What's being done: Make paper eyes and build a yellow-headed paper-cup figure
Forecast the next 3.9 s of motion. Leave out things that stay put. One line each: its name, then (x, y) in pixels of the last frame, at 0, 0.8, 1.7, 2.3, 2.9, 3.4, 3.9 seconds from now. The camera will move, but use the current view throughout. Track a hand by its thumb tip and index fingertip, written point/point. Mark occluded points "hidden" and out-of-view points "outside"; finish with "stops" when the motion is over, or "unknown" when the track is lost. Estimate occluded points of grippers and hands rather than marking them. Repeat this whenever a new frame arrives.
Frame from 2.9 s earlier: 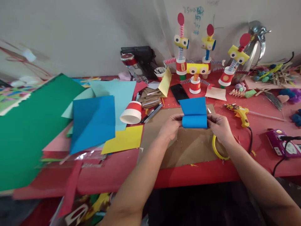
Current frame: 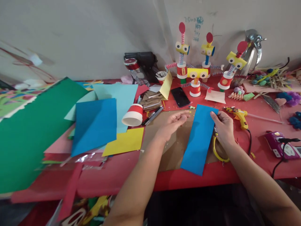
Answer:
blue paper strip: (199, 139) (182, 124) (176, 132) (179, 135) stops
large blue paper sheet: (95, 125) (95, 125) (95, 125) (95, 125) (88, 128) (46, 98) (171, 159)
left hand: (191, 120)/(191, 115) (168, 107)/(163, 106) (152, 128)/(151, 118) (192, 162)/(187, 145) (109, 118)/(100, 109) (111, 183)/(110, 171) (158, 182)/(168, 172)
right hand: (210, 111)/(211, 117) (195, 133)/(194, 123) (217, 134)/(214, 127) (224, 143)/(222, 134) (222, 145)/(221, 136) (222, 145)/(223, 131) (211, 156)/(200, 153)

